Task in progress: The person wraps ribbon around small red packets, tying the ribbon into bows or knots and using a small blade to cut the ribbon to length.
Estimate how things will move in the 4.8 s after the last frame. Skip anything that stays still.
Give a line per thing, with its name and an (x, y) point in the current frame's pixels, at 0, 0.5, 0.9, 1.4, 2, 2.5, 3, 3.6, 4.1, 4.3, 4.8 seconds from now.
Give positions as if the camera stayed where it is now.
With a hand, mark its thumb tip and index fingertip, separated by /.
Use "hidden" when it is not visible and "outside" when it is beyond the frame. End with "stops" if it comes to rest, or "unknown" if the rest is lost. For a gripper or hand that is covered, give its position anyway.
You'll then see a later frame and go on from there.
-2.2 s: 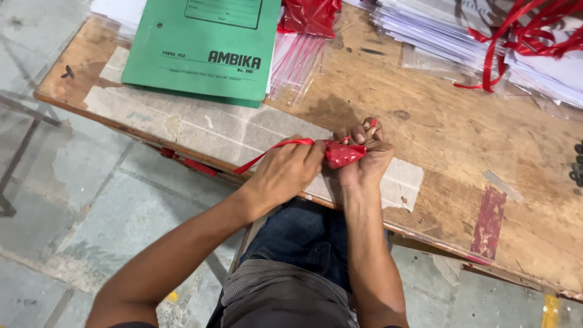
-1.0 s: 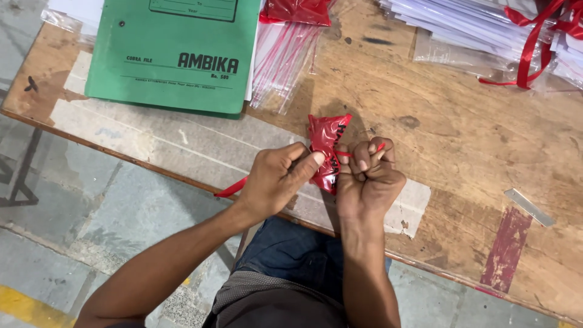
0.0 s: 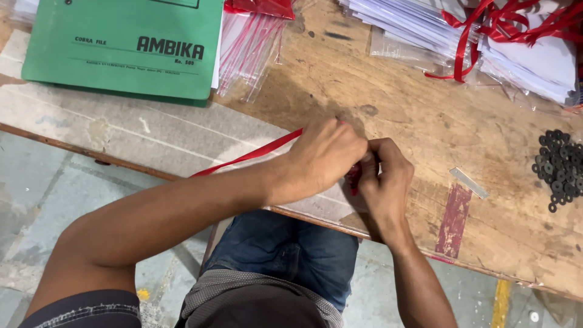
small red plastic packet: (354, 176) (353, 171) (349, 149) (344, 144) (351, 171) (352, 163) (351, 155) (339, 148) (342, 155) (346, 156) (347, 156)
red satin ribbon: (260, 151) (226, 178) (268, 157) (276, 154) (351, 141) (267, 155) (259, 163) (255, 169) (251, 169) stops
left hand: (352, 158)/(348, 157) (353, 164)/(350, 161) (348, 164)/(346, 154) (334, 168)/(341, 158) (347, 149)/(346, 157) (355, 154)/(355, 157) (355, 155)/(353, 155) (335, 148)/(332, 145) (337, 151)/(329, 153) (340, 159)/(328, 160) (337, 162)/(325, 164)
right hand: (365, 156)/(365, 152) (369, 148)/(368, 149) (362, 139)/(357, 143) (352, 138)/(347, 144) (363, 164)/(363, 149) (370, 151)/(365, 156) (369, 155)/(367, 149) (348, 162)/(353, 141) (363, 145)/(361, 151) (371, 149)/(375, 150) (384, 137)/(381, 152)

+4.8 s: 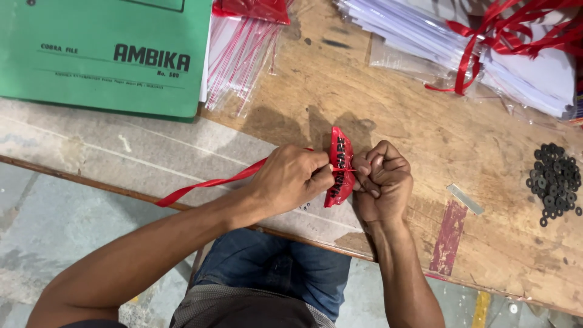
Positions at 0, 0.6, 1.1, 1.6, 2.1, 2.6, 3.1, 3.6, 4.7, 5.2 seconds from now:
small red plastic packet: (341, 168) (346, 173) (354, 172) (343, 166) (324, 190) (362, 167) (411, 175) (375, 192) (347, 172) (344, 170)
red satin ribbon: (239, 176) (240, 179) (314, 167) (254, 218) (234, 213) (236, 180) (261, 175) (330, 157) (342, 175) (336, 170)
left hand: (331, 174)/(318, 175) (312, 171)/(308, 168) (332, 169)/(327, 167) (328, 165)/(324, 172) (332, 173)/(341, 177) (345, 183)/(350, 167) (354, 181)/(378, 164) (345, 169)/(342, 167) (329, 176)/(329, 176) (328, 174)/(330, 171)
right hand: (377, 148)/(374, 163) (358, 153)/(357, 164) (369, 153)/(365, 166) (368, 157)/(366, 170) (343, 184)/(335, 175) (366, 154)/(363, 161) (380, 153)/(376, 156) (372, 158)/(377, 151) (358, 180)/(362, 170) (359, 171)/(355, 168)

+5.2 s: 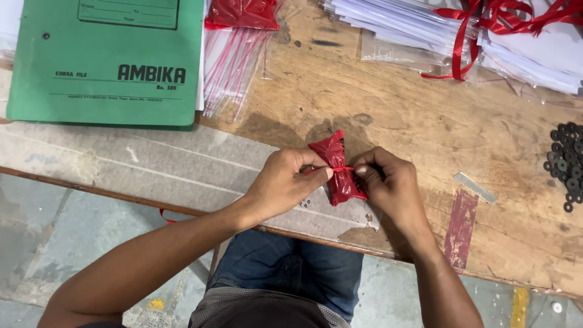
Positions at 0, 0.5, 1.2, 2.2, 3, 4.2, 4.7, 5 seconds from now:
small red plastic packet: (338, 169) (347, 168) (449, 99) (439, 115) stops
red satin ribbon: (337, 169) (342, 169) (361, 150) (358, 182) (361, 194) (360, 191) (374, 203) (380, 203)
small metal blade: (475, 188) (475, 188) (475, 188) (395, 224) (351, 245) (357, 272) (379, 267) (378, 282)
left hand: (328, 174)/(330, 171) (331, 174)/(333, 172) (284, 222)/(285, 214) (294, 260)/(292, 247) (300, 285)/(304, 273) (334, 273)/(334, 261) (352, 316)/(343, 282) (359, 316)/(351, 289)
right hand: (361, 169)/(356, 167) (361, 160)/(358, 165) (437, 115)/(444, 81) (398, 250)/(394, 236) (367, 265)/(360, 260) (375, 301)/(359, 289) (388, 290)/(372, 297) (382, 306)/(372, 290)

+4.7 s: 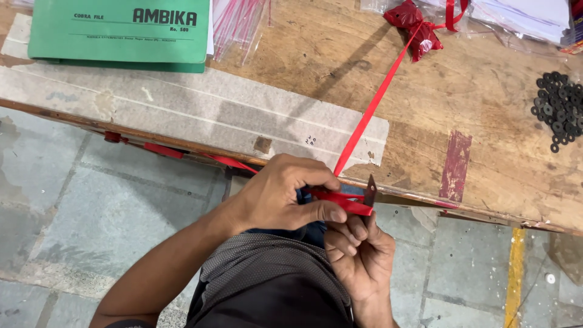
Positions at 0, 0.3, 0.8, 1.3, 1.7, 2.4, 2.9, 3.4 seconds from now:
red satin ribbon: (363, 125) (368, 122) (375, 123) (366, 123) (361, 117) (360, 115) (363, 105) (355, 114)
small metal blade: (370, 194) (369, 204) (365, 204) (361, 205) (358, 205) (359, 206) (414, 206) (402, 200)
left hand: (344, 220)/(335, 196) (350, 217)/(343, 199) (339, 216)/(344, 206) (327, 185)/(339, 188) (334, 187)/(342, 189) (338, 190)/(338, 190) (325, 194)/(339, 151) (180, 257)/(177, 256)
right hand: (379, 216)/(365, 224) (373, 227)/(363, 215) (363, 240)/(358, 221) (363, 228)/(359, 214) (366, 224)/(361, 213) (370, 217)/(368, 206) (416, 229)/(415, 220) (411, 215)/(415, 204)

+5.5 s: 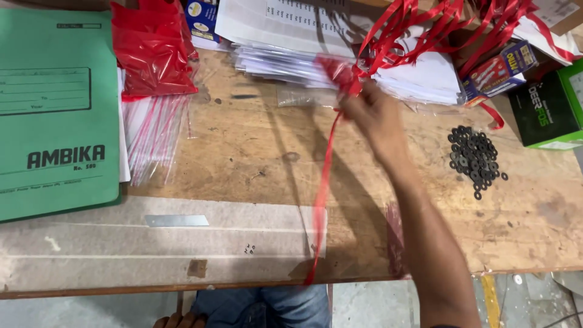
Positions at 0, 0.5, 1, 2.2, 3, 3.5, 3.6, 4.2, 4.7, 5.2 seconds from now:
red satin ribbon: (323, 182) (320, 147) (316, 110) stops
small red plastic packet: (157, 68) (157, 68) (157, 68) (252, 190) (259, 175) (267, 182) (265, 186) (257, 180) (252, 176) (288, 212)

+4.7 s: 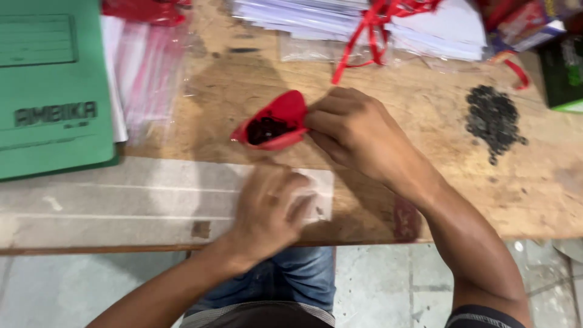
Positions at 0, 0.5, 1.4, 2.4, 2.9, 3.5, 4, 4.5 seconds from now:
small red plastic packet: (271, 124) (303, 162) (295, 143) (285, 131) (291, 125) (291, 122) (291, 129) (285, 141)
left hand: (318, 202)/(309, 170) (290, 165)/(278, 94) (267, 158)/(275, 118) (259, 137)/(257, 117) (239, 108)/(243, 103) (234, 113)/(243, 112) (258, 128)/(252, 105) (247, 122)/(244, 115)
right hand: (307, 137)/(308, 128) (318, 185)/(325, 139) (289, 149)/(281, 129) (284, 136)/(282, 128) (311, 118)/(311, 116) (311, 127)/(334, 96) (309, 130)/(309, 114) (305, 130)/(310, 123)

